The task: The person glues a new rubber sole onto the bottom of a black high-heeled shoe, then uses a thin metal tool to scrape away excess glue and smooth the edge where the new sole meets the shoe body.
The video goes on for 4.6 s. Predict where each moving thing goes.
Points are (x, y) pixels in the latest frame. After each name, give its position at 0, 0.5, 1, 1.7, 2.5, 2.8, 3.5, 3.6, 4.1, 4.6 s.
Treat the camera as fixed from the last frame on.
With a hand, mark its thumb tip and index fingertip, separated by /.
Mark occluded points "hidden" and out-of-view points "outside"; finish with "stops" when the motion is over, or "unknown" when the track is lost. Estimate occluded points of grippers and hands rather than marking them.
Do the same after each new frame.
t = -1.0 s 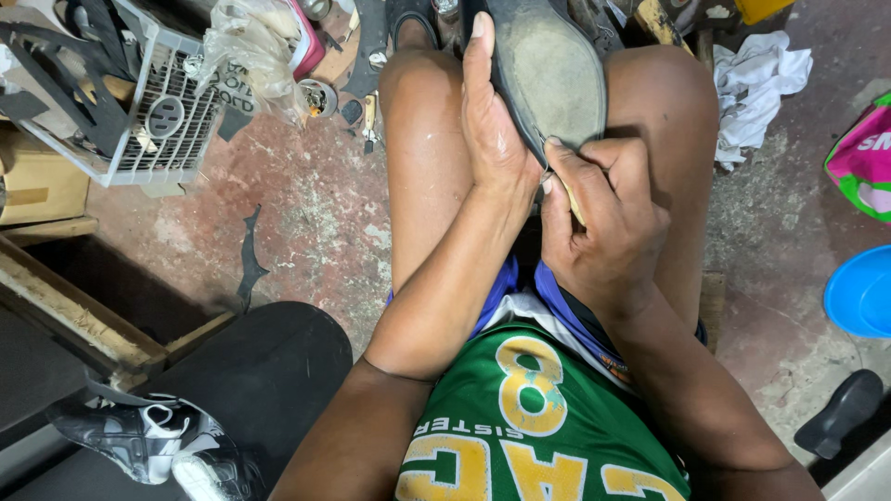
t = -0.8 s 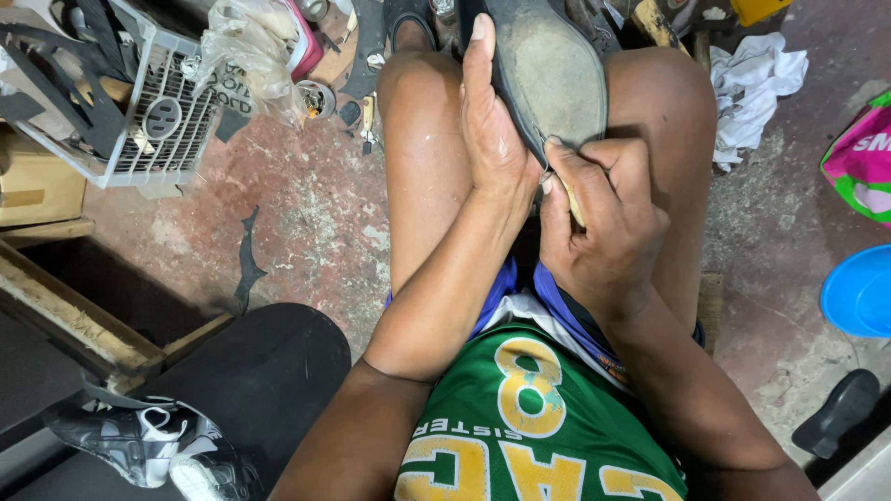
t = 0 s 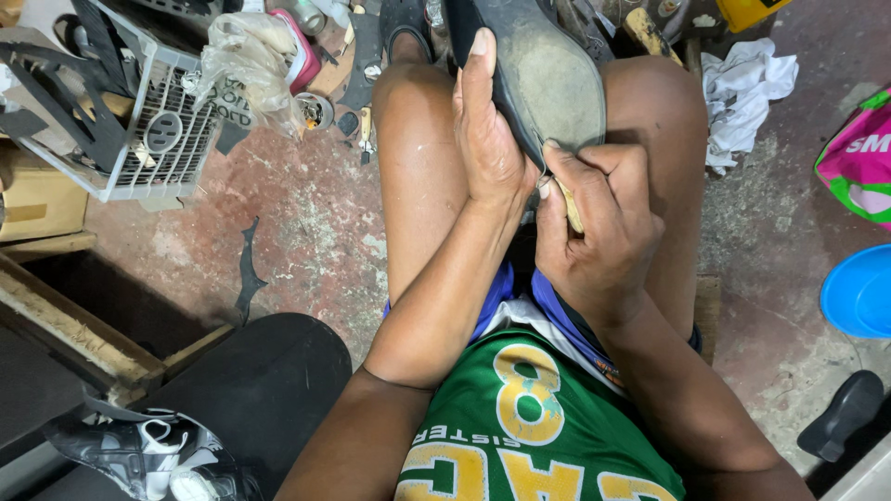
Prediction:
thin metal tool with wooden handle: (565, 196) (568, 190) (574, 191) (573, 206) (577, 206) (580, 205) (579, 214) stops
left hand: (473, 48)/(508, 35) (482, 49)/(509, 36) (490, 60)/(510, 50) (479, 60)/(502, 33) (482, 72)/(504, 46) (484, 77)/(507, 51) (476, 65)/(501, 35) (463, 61)/(506, 26) (463, 72)/(503, 51) (469, 81)/(501, 56)
right hand: (549, 182)/(549, 146) (552, 181)/(553, 144) (558, 181)/(559, 142) (558, 200)/(561, 161) (560, 196)/(567, 159) (563, 195)/(571, 158) (563, 202)/(568, 166) (562, 204)/(562, 172) (566, 201)/(573, 168) (563, 201)/(571, 165)

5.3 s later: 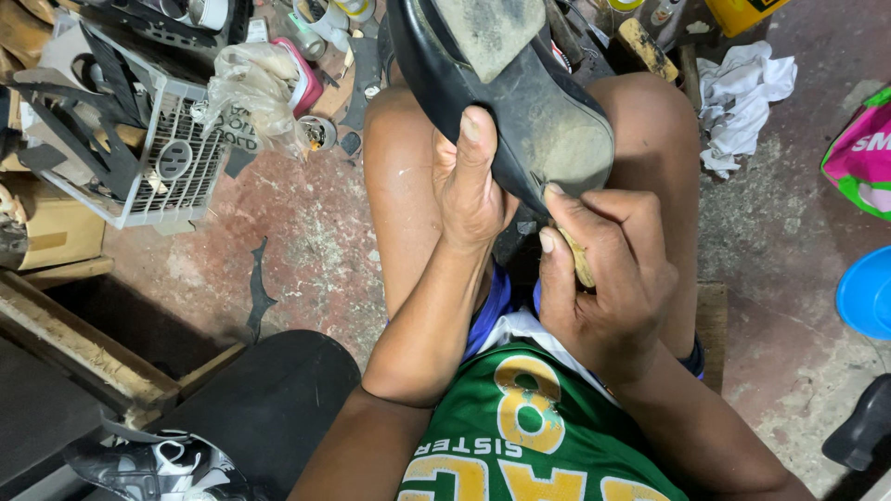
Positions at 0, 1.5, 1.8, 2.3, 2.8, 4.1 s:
black heeled shoe: (512, 92) (518, 86) (516, 102) (514, 117) (642, 56) (779, 16)
thin metal tool with wooden handle: (571, 244) (587, 224) (667, 181) (623, 217) (718, 196) (880, 166)
left hand: (467, 120)/(497, 88) (478, 119)/(504, 75) (432, 96)/(516, 63) (413, 90)/(539, 72) (568, 152)/(523, 149) (606, 116)/(600, 132)
right hand: (554, 226)/(554, 194) (564, 208)/(567, 178) (666, 200)/(656, 172) (553, 243)/(617, 187) (637, 207)/(733, 179) (785, 175)/(882, 138)

